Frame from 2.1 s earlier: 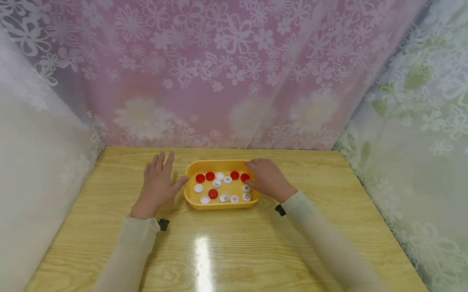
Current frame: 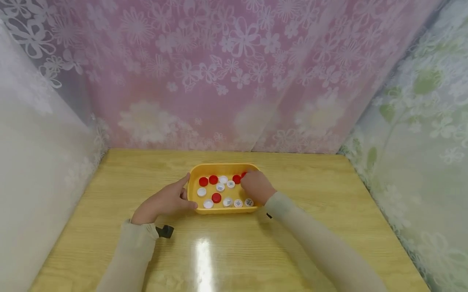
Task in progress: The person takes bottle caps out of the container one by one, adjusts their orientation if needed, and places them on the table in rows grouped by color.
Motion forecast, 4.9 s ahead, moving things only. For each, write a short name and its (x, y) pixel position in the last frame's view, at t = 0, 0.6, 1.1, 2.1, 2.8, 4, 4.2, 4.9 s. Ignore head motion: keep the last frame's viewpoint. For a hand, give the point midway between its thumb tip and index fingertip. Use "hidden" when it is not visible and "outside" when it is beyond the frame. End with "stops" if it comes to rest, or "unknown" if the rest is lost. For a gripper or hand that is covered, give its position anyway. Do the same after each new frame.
white bottle cap with printed code: hidden (243, 185) (205, 225) (194, 230) stops
red bottle cap: (244, 174) (244, 174) (244, 174) (244, 174) hidden (239, 182) (236, 172) (218, 232)
right hand: (252, 189) (250, 186) (212, 225) (203, 229) (237, 181) (248, 182) (241, 177) (222, 231)

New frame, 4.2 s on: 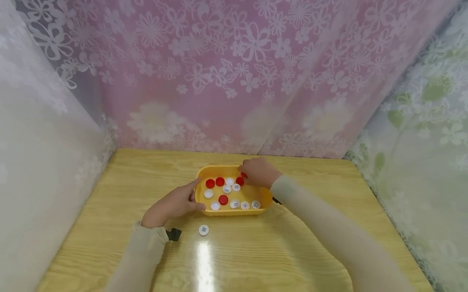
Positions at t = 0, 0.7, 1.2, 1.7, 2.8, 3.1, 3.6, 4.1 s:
red bottle cap: (244, 174) (228, 233) (218, 232) (214, 231) hidden hidden hidden (251, 195)
white bottle cap with printed code: (235, 204) (235, 204) (235, 204) (235, 204) (235, 204) (223, 207) (230, 195) (231, 219)
right hand: (248, 179) (229, 232) (223, 233) (220, 231) (235, 206) (229, 208) (232, 197) (231, 221)

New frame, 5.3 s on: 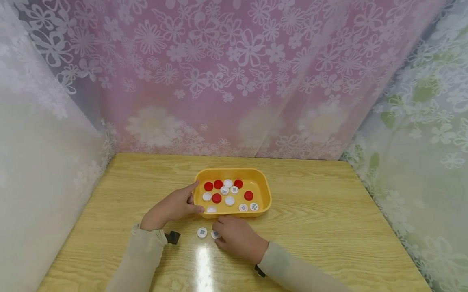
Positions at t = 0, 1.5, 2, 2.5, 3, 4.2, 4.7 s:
white bottle cap with printed code: (234, 190) (234, 190) (234, 190) (233, 192) (233, 192) (233, 185) (232, 233)
right hand: (221, 235) (227, 223) (244, 193) (242, 192) (238, 192) (238, 188) (238, 232)

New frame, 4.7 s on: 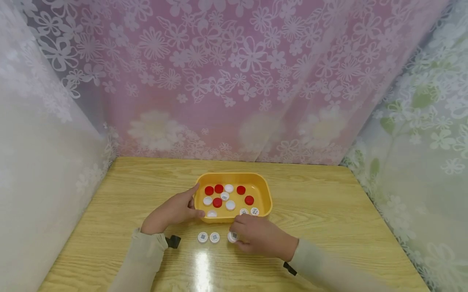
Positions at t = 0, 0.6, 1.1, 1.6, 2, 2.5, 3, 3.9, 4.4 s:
white bottle cap with green logo: (230, 205) (230, 205) (230, 205) (230, 205) (230, 205) hidden hidden (247, 238) (242, 239)
right hand: (239, 236) (234, 240) (242, 236) (241, 203) (234, 207) (232, 207) (230, 206) (251, 240) (250, 244)

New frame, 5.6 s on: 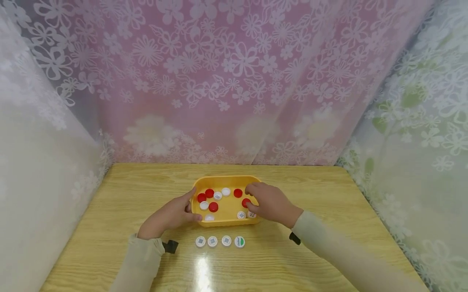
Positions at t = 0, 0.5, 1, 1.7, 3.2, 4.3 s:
plain white bottle cap: (226, 191) (226, 191) hidden hidden (255, 240) (253, 243)
right hand: (251, 202) (233, 191) (231, 198) (231, 197) (256, 243) (254, 245)

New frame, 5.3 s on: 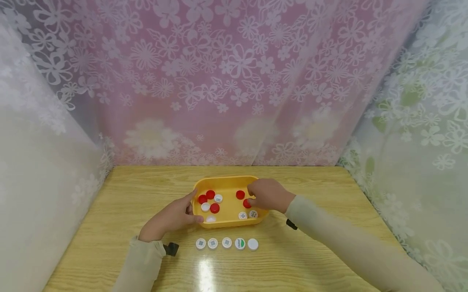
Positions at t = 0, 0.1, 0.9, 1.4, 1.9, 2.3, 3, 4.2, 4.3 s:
white bottle cap with dark print: (253, 214) (253, 214) hidden hidden (237, 195) (209, 246) (198, 258) stops
right hand: (256, 203) (256, 203) (253, 208) (252, 208) (243, 198) (214, 244) (207, 263) (245, 207) (244, 214)

